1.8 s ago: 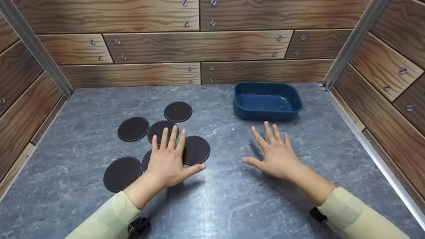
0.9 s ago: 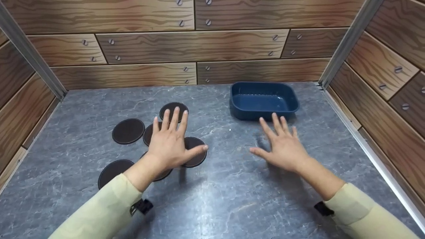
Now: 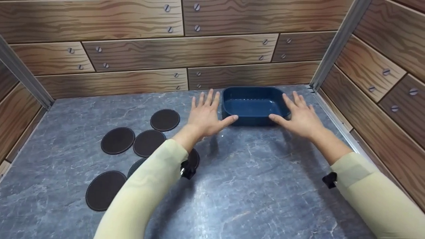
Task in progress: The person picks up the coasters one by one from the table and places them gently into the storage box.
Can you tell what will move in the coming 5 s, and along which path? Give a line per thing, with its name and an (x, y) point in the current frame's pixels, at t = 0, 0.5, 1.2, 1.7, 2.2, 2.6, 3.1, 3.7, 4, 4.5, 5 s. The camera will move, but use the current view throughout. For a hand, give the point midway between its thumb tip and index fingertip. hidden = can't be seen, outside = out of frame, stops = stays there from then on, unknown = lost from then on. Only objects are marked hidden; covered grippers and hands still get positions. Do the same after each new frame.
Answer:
blue plastic storage box: (256, 106) (256, 106) (254, 107) (252, 109) (250, 114) (248, 119) (245, 126) (243, 136) (242, 143) (239, 150) (240, 150)
left hand: (232, 107) (238, 108) (238, 111) (235, 114) (232, 119) (229, 124) (227, 133) (223, 144) (220, 153) (217, 162) (211, 158)
right hand: (281, 109) (282, 107) (281, 109) (281, 111) (279, 115) (278, 119) (277, 126) (276, 137) (275, 143) (273, 149) (272, 148)

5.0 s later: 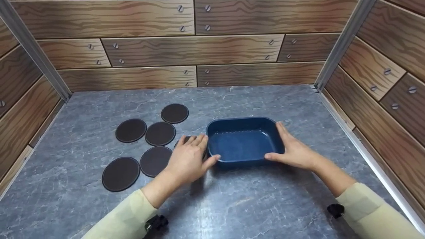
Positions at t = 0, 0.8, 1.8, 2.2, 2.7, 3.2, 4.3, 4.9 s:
round dark brown coaster: (121, 174) (121, 174) (121, 174) (121, 172) (121, 172) (119, 171) (134, 142) (177, 123)
left hand: (218, 147) (137, 131) (133, 167) (134, 168) (134, 168) (133, 167) (140, 138) (178, 122)

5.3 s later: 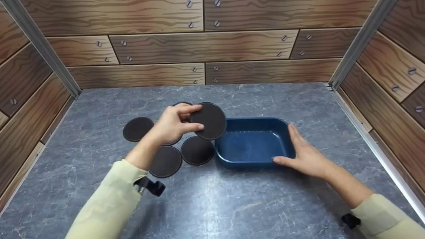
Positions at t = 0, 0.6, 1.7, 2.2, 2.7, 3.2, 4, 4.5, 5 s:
round dark brown coaster: (208, 121) (233, 130) (246, 140) (248, 147) stops
left hand: (209, 120) (236, 128) (251, 139) (247, 132) (198, 114) (157, 112) (142, 117) (143, 121) (147, 123)

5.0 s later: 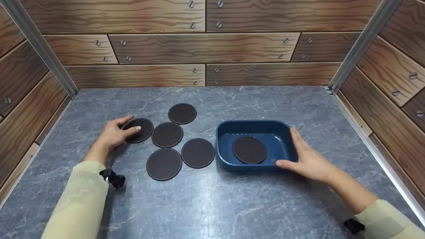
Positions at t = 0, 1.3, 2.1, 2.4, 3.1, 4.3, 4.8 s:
round dark brown coaster: (137, 130) (138, 130) (135, 130) (133, 131) (138, 117) (226, 118) (243, 129)
left hand: (146, 124) (147, 129) (142, 129) (140, 129) (144, 115) (229, 117) (248, 127)

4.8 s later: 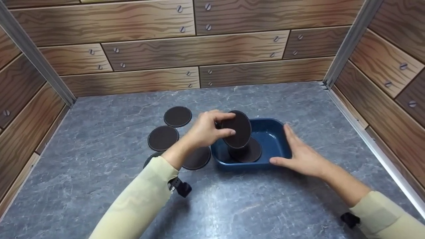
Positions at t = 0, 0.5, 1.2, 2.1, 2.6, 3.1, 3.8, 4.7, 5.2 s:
round dark brown coaster: (236, 129) (243, 136) (244, 142) (243, 147) stops
left hand: (240, 127) (248, 133) (248, 141) (210, 115) (171, 116) (166, 130) (168, 136) stops

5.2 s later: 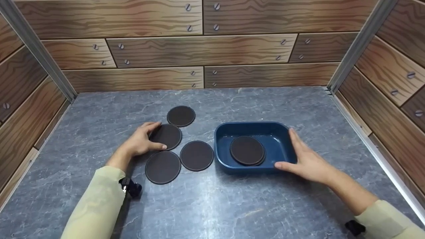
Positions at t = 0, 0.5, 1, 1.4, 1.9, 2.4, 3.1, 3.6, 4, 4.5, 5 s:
round dark brown coaster: (166, 137) (165, 136) (161, 136) (158, 136) (157, 132) (167, 123) (203, 120) (227, 127) (239, 133) (246, 140) (247, 142)
left hand: (172, 137) (170, 135) (167, 135) (164, 134) (164, 129) (172, 120) (206, 117) (231, 123) (243, 130) (251, 136) (253, 140)

